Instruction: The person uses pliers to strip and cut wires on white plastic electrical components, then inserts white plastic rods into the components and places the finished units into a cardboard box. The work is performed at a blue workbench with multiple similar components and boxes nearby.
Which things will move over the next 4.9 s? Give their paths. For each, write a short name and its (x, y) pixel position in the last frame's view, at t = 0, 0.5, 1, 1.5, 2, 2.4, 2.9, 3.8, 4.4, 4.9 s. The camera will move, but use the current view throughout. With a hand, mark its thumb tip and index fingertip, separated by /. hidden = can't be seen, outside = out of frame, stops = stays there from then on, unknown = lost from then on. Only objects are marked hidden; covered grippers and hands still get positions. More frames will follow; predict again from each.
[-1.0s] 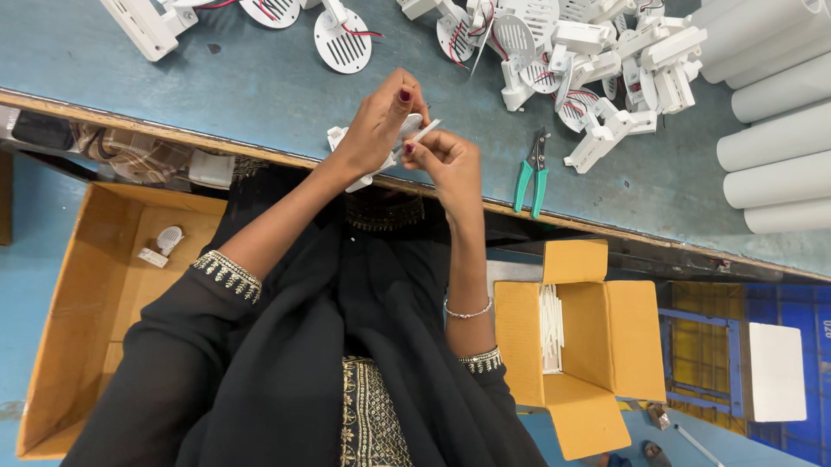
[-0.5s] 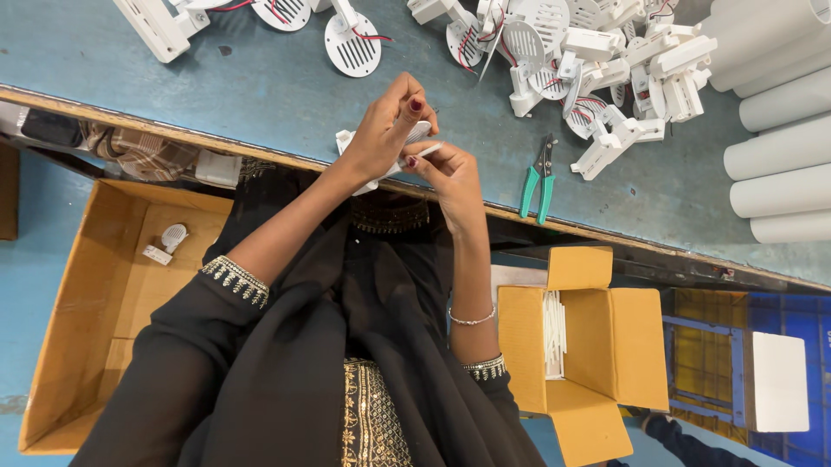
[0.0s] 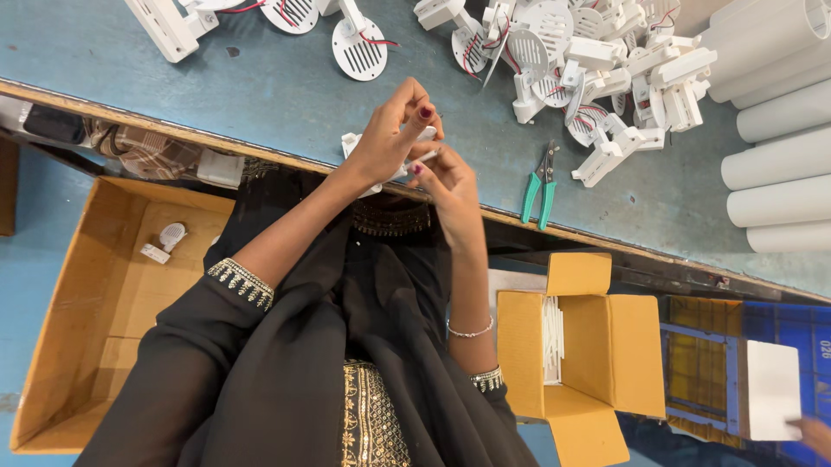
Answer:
white plastic fixture with slotted disc: (387, 150) (387, 149) (385, 147) (372, 153) (228, 302) (145, 350) (120, 344) hidden hidden hidden
white plastic fixture with slotted disc: (175, 22) (175, 22) (175, 22) (175, 22) (175, 22) (175, 22) (175, 22) (175, 22) (336, 82) (432, 117)
left hand: (430, 109)/(423, 114) (432, 107)/(425, 115) (435, 108)/(425, 115) (452, 137)/(436, 144) (305, 266)/(300, 270) (155, 297)/(158, 290) (103, 334)/(103, 336) (288, 39)/(281, 8) unknown
right hand: (415, 166)/(412, 158) (414, 166)/(411, 162) (420, 158)/(424, 156) (428, 161)/(433, 154) (304, 291)/(299, 289) (331, 223)/(322, 229) (446, 174)/(437, 176) (508, 160)/(501, 162) (602, 292)/(597, 291) (583, 296)/(580, 294)

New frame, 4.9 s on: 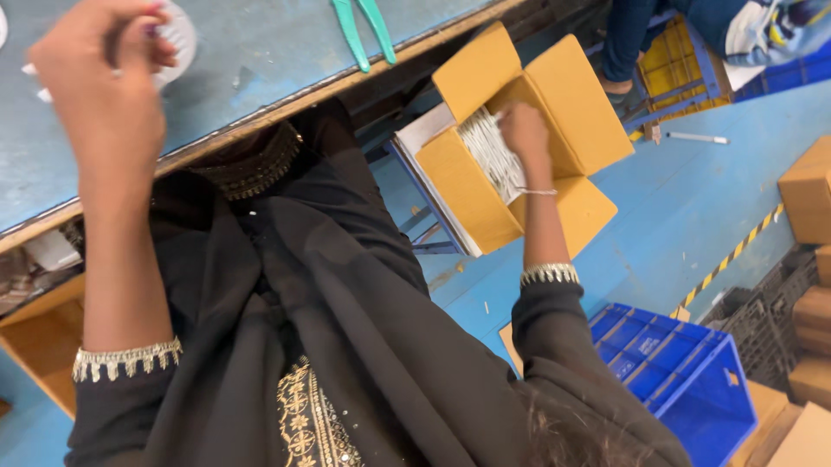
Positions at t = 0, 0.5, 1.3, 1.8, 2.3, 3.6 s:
white plastic fixture with slotted disc: (136, 52) (105, 62) (80, 68) (66, 26) outside outside
white plastic rod: hidden (375, 16) outside (271, 61) (217, 70) (202, 108)
green-handled pliers: (360, 21) (360, 21) (360, 21) (360, 21) (360, 21) (279, 176)
left hand: (123, 27)/(150, 20) (137, 32)/(142, 18) (141, 30)/(150, 30) unknown
right hand: (508, 114)/(503, 113) (381, 8)/outside outside (270, 54)/(271, 46) (303, 45)/outside (259, 186)/(235, 113)

